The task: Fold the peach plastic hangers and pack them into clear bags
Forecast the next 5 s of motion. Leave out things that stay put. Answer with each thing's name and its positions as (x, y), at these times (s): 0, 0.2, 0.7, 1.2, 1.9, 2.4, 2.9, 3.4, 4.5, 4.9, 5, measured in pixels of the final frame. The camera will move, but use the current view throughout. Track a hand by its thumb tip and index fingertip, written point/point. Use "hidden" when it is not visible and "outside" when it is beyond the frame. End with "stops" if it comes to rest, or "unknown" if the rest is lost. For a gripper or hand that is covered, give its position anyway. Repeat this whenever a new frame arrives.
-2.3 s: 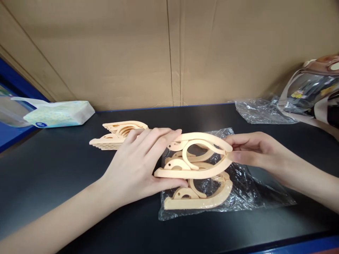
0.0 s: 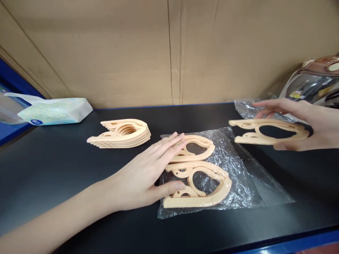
peach folding hanger: (269, 132) (266, 150) (253, 150) (225, 158) (211, 158) (202, 158) (194, 159) (196, 158) (196, 158) hidden hidden
clear plastic bag with hangers: (216, 173) (216, 173) (216, 173) (212, 174) (211, 174) (212, 174) (211, 174) (213, 174) (226, 179) (231, 179) (228, 177)
left hand: (182, 185)/(188, 142) (183, 187)/(189, 144) (185, 188)/(185, 143) (164, 143)/(172, 128) (165, 140)/(175, 128) (164, 141)/(168, 132) (165, 145)/(171, 134) (181, 165)/(181, 137) (236, 172)/(224, 151) (240, 174)/(229, 147) (239, 174)/(227, 143)
right hand: (262, 136)/(245, 106) (258, 152)/(237, 121) (258, 161)/(236, 126) (239, 176)/(217, 126) (232, 171)/(212, 124) (228, 167)/(208, 129) (220, 169)/(202, 135) (234, 131)/(228, 116) (235, 137)/(244, 154) (229, 133)/(239, 145) (231, 124)/(232, 141)

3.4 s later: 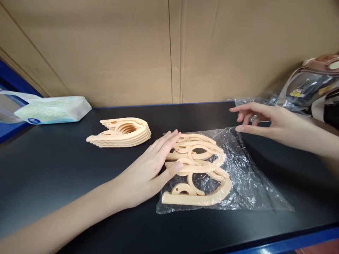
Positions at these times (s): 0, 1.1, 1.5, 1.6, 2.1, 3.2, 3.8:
peach folding hanger: (197, 157) (197, 157) hidden hidden hidden (188, 151) (186, 148)
clear plastic bag with hangers: (215, 173) (228, 178) (233, 178) (230, 176) (228, 178) (193, 162) (190, 160)
left hand: (183, 163)/(182, 135) (238, 171)/(225, 149) (241, 172)/(230, 146) (241, 173)/(228, 141) (252, 174)/(262, 163) (219, 197)/(219, 187) (210, 194)/(206, 188)
right hand: (235, 130)/(229, 115) (237, 135)/(245, 152) (231, 132)/(240, 144) (233, 123)/(234, 140) (231, 141)/(218, 132) (211, 168)/(197, 140) (211, 169)/(195, 139)

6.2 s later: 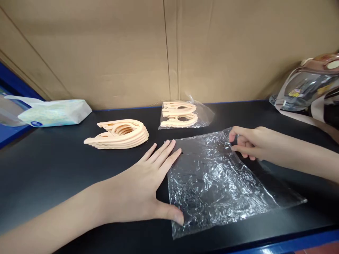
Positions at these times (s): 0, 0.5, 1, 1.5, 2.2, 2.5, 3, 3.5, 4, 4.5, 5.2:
clear plastic bag: (218, 182) (208, 172) (208, 186) (208, 185) (207, 180) (207, 181) (205, 182) (204, 184) (203, 187) stops
peach folding hanger: (118, 131) (118, 131) (118, 131) (118, 131) (118, 131) (118, 131) (118, 131) (118, 131) (118, 131) (119, 132) (160, 147)
left hand: (185, 222)/(181, 150) (167, 225)/(169, 150) (161, 204)/(169, 152) (162, 199)/(165, 148) (160, 208)/(165, 149) (156, 226)/(162, 148) (150, 226)/(157, 146) (147, 233)/(158, 146) (133, 155)/(129, 109) (124, 139)/(120, 113) (165, 165)/(161, 125)
right hand: (231, 147)/(233, 148) (223, 162)/(237, 170) (221, 197)/(193, 157) unknown

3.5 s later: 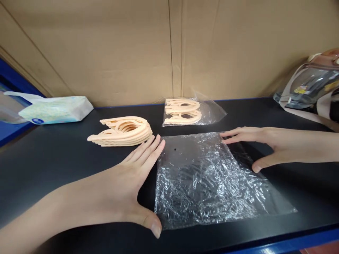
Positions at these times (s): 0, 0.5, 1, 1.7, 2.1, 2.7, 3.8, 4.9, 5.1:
peach folding hanger: (121, 128) (121, 128) (123, 129) (167, 143) (199, 158) (213, 158) (271, 135) (206, 153) (197, 151)
left hand: (154, 229)/(163, 143) (138, 152)/(133, 105) (128, 135)/(123, 110) (171, 161)/(167, 121) (202, 179)/(198, 136) (195, 173)/(195, 137) (185, 175)/(182, 136) (180, 160)/(180, 130) (179, 161)/(178, 129)
right hand: (250, 167)/(222, 141) (245, 155)/(237, 147) (246, 136)/(252, 141) (240, 157)/(225, 161) (237, 160)/(249, 163) (223, 155)/(226, 159) (279, 143)/(254, 116) (227, 160)/(227, 143) (218, 157)/(220, 143)

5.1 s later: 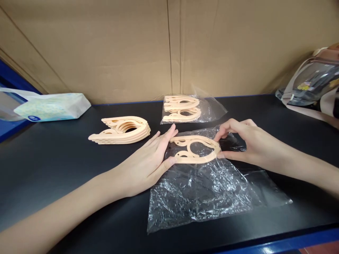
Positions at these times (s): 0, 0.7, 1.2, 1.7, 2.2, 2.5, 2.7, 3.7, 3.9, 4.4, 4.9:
clear plastic bag: (207, 178) (206, 177) (206, 177) (204, 178) (204, 178) (204, 178) (204, 178) (204, 178) (204, 178) (201, 176) (199, 178)
peach folding hanger: (195, 150) (186, 149) (183, 149) stops
peach folding hanger: (120, 128) (120, 128) (120, 128) (120, 128) (124, 128) (125, 124) (157, 134) (206, 152) (210, 156) (262, 149) (229, 174)
left hand: (177, 160)/(177, 127) (177, 160)/(179, 126) (178, 160)/(180, 128) (172, 153)/(175, 115) (130, 141)/(127, 106) (134, 130)/(132, 104) (163, 151)/(159, 109) (187, 169)/(186, 133) (196, 183)/(192, 132) (154, 213)/(171, 138) (156, 216)/(172, 139)
right hand: (217, 155)/(219, 142) (214, 152)/(216, 144) (213, 154)/(213, 144) (220, 148)/(217, 139) (223, 144)/(213, 134) (231, 137)/(221, 132) (231, 139)/(221, 138) (221, 177)/(207, 130) (219, 179)/(203, 135) (272, 158)/(245, 123) (246, 189)/(216, 145)

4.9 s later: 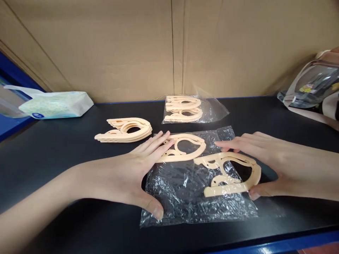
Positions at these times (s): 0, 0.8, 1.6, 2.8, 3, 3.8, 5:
clear plastic bag: (200, 178) (201, 178) (204, 177) (203, 177) (204, 177) (205, 166) (205, 166)
peach folding hanger: (229, 174) (204, 181) (187, 183) stops
peach folding hanger: (124, 128) (124, 128) (124, 128) (124, 128) (125, 129) (187, 145) (206, 158)
left hand: (157, 213)/(174, 138) (162, 211)/(174, 140) (163, 211)/(174, 137) (137, 142)/(136, 102) (125, 136)/(127, 107) (179, 163)/(182, 118) (189, 175)/(195, 134)
right hand: (246, 189)/(217, 146) (235, 177)/(209, 144) (220, 168)/(206, 132) (226, 149)/(210, 128) (229, 164)/(210, 132) (232, 145)/(222, 122) (225, 168)/(213, 131)

